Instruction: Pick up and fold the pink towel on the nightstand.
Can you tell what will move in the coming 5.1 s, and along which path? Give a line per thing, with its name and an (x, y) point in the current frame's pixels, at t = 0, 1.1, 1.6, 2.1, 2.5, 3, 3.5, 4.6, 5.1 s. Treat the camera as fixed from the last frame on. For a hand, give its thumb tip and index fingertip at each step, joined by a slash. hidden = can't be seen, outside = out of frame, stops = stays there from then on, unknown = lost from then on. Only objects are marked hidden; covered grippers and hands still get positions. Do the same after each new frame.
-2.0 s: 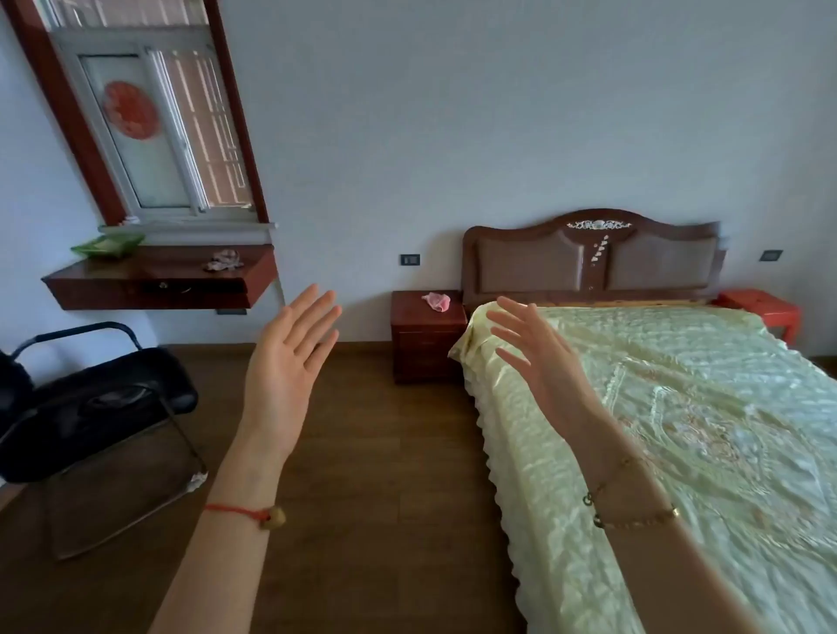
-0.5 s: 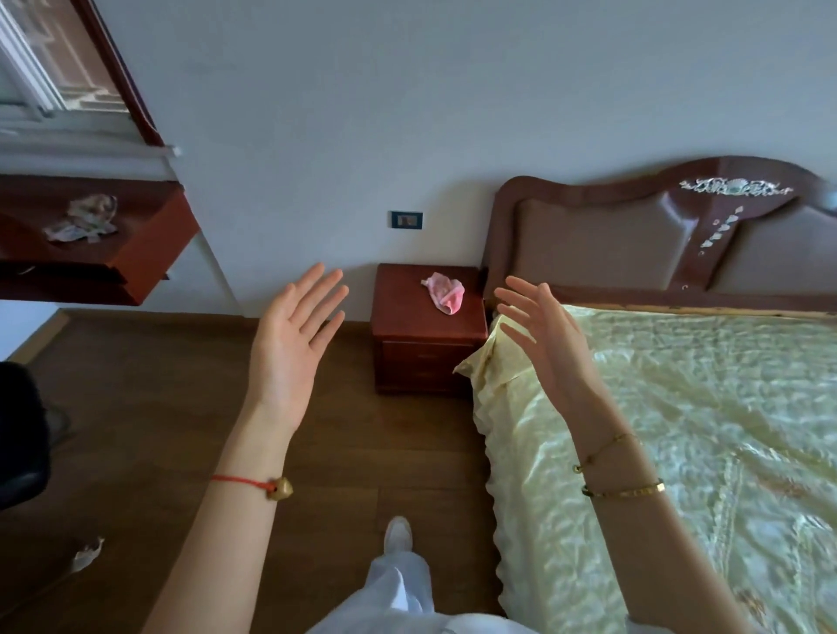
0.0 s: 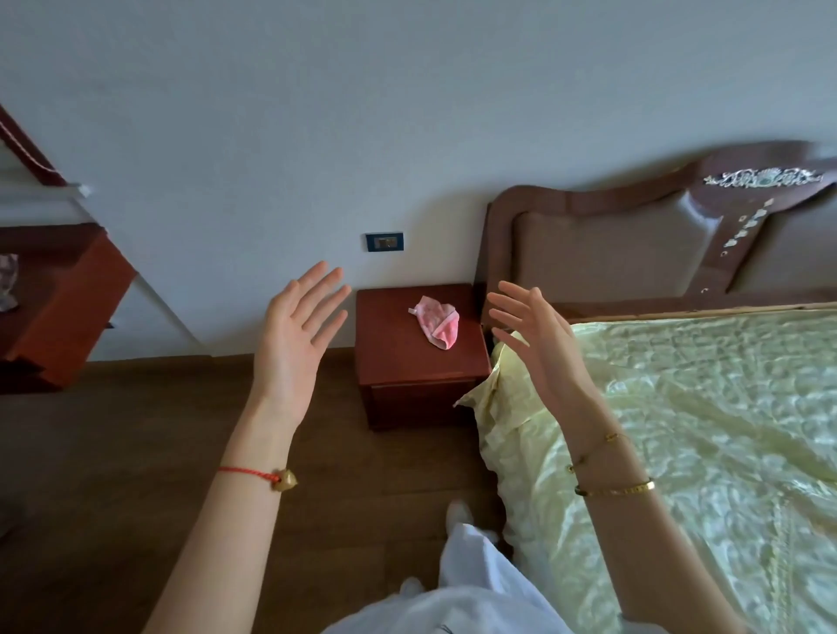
pink floral towel: (437, 322) (437, 322) (435, 317) (436, 297) (441, 267) (441, 241) (428, 243) (427, 305) (425, 320)
left hand: (296, 282)/(329, 264) (417, 264)/(423, 261) (412, 301)/(417, 300) (415, 280)/(421, 272) (433, 253)/(434, 249) (420, 243)/(420, 239) (398, 239)/(400, 232) (406, 298)/(410, 296) (394, 317)/(390, 311)
right hand: (530, 288)/(499, 284) (465, 291)/(463, 295) (441, 315)/(450, 327) (448, 290)/(445, 290) (439, 231)/(433, 236) (453, 215)/(450, 218) (462, 218)/(458, 218) (456, 298)/(454, 300) (459, 311)/(459, 313)

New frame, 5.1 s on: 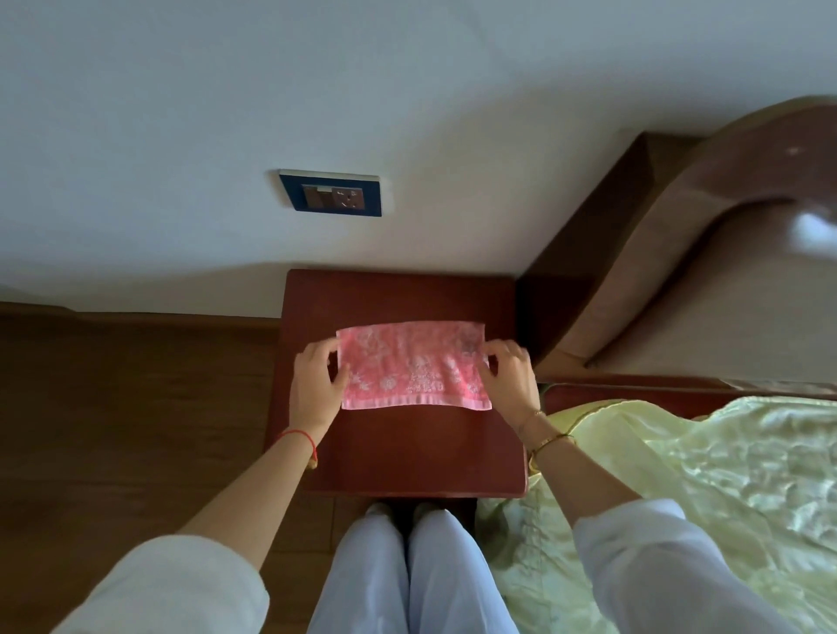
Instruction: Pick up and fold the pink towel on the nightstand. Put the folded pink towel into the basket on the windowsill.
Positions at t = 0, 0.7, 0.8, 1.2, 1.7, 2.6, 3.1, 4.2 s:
pink floral towel: (413, 366) (425, 369) (429, 367) (408, 361) (419, 396) (407, 421) (406, 422) (485, 551)
left hand: (347, 365)/(342, 344) (461, 331)/(463, 308) (472, 334)/(472, 314) (432, 315)/(437, 308) (379, 358)/(376, 352) (373, 456)/(376, 451) (374, 395)/(369, 366) (336, 454)/(343, 393)
right hand: (485, 361)/(483, 359) (475, 334)/(480, 327) (473, 334)/(478, 326) (460, 351)/(461, 349) (459, 369)/(456, 370) (439, 442)/(432, 445) (442, 392)/(446, 372) (637, 491)/(669, 501)

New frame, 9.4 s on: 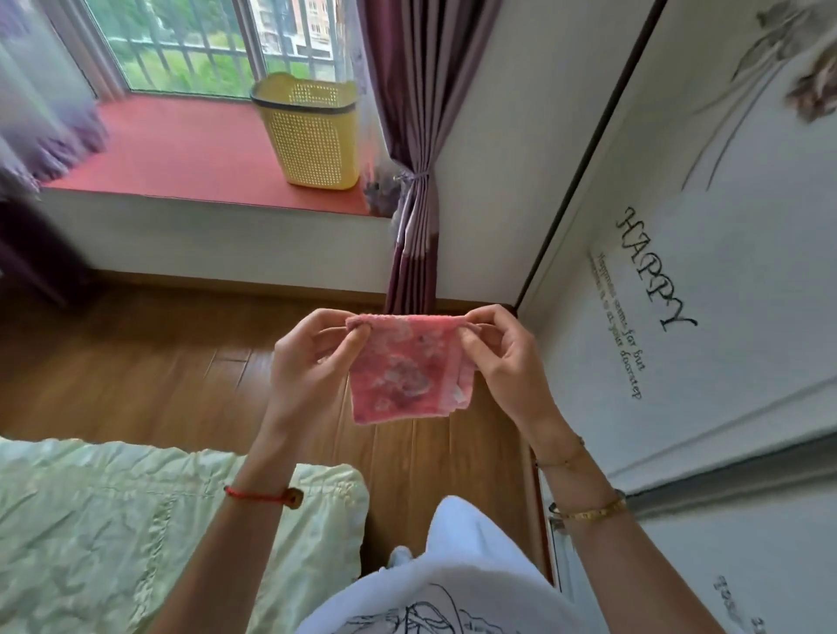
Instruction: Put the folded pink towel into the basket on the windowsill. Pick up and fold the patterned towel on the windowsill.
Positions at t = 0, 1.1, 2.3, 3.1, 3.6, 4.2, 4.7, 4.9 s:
pink floral towel: (408, 366) (277, 68) (304, 135) (309, 159) (289, 112) hidden hidden hidden
left hand: (363, 332)/(364, 324) (259, 62)/(256, 60) (301, 123)/(297, 124) (296, 148)/(296, 152) (293, 86)/(297, 94) (262, 40)/(275, 44) (294, 82)/(306, 89) (316, 116)/(329, 124)
right hand: (461, 333)/(461, 330) (305, 70)/(305, 70) (321, 130)/(320, 136) (330, 150)/(330, 157) (319, 104)/(319, 111) (299, 77)/(302, 78) (292, 138)/(308, 145) (289, 173)/(309, 185)

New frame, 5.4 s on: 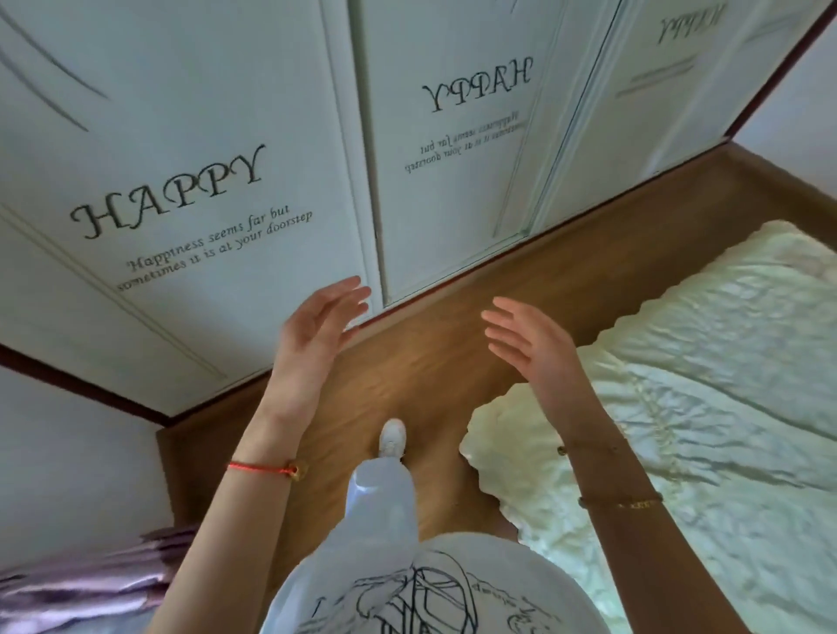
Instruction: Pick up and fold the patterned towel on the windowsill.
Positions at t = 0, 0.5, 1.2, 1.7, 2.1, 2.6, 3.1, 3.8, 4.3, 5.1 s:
left hand: (355, 296)/(363, 281) (509, 99)/(519, 96) (716, 2)/(726, 1) outside outside outside outside outside outside outside
right hand: (511, 307)/(494, 301) (611, 154)/(593, 154) (801, 45)/(783, 47) outside outside outside outside outside outside outside

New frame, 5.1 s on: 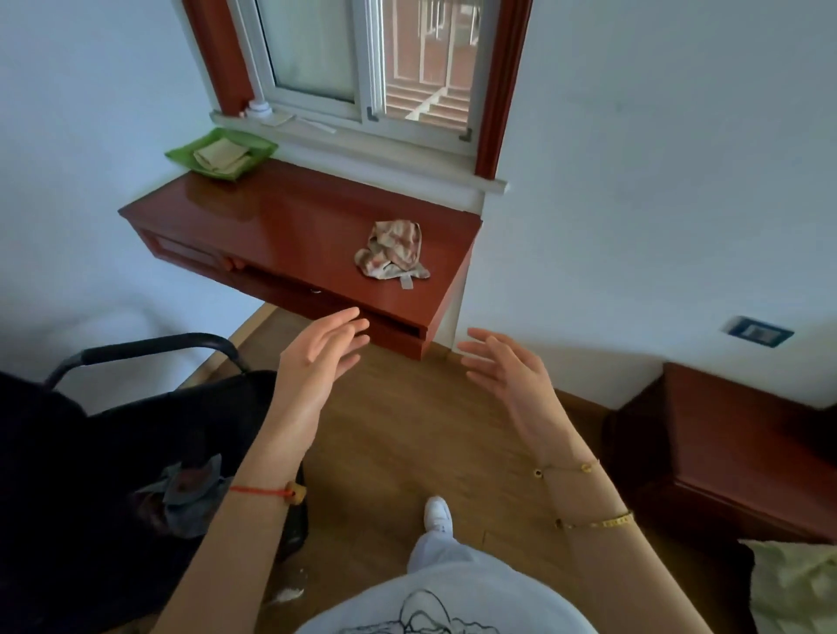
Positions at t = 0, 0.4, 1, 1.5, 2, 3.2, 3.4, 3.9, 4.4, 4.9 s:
brown plaid patterned towel: (392, 251) (392, 251) (390, 250) (392, 236) (396, 187) (353, 92) (346, 71) (363, 149) (377, 227) (375, 248)
left hand: (349, 324)/(355, 309) (356, 236)/(360, 223) (360, 209)/(360, 203) (374, 222)/(374, 212) (399, 179)/(390, 168) outside outside (312, 37)/(312, 30) (345, 163)/(346, 158) (333, 243)/(335, 239)
right hand: (490, 336)/(468, 332) (450, 234)/(439, 239) (398, 257)/(405, 257) (407, 220)/(406, 219) (405, 112)/(399, 111) outside outside (437, 43)/(433, 45) (432, 167)/(428, 166) (423, 257)/(418, 248)

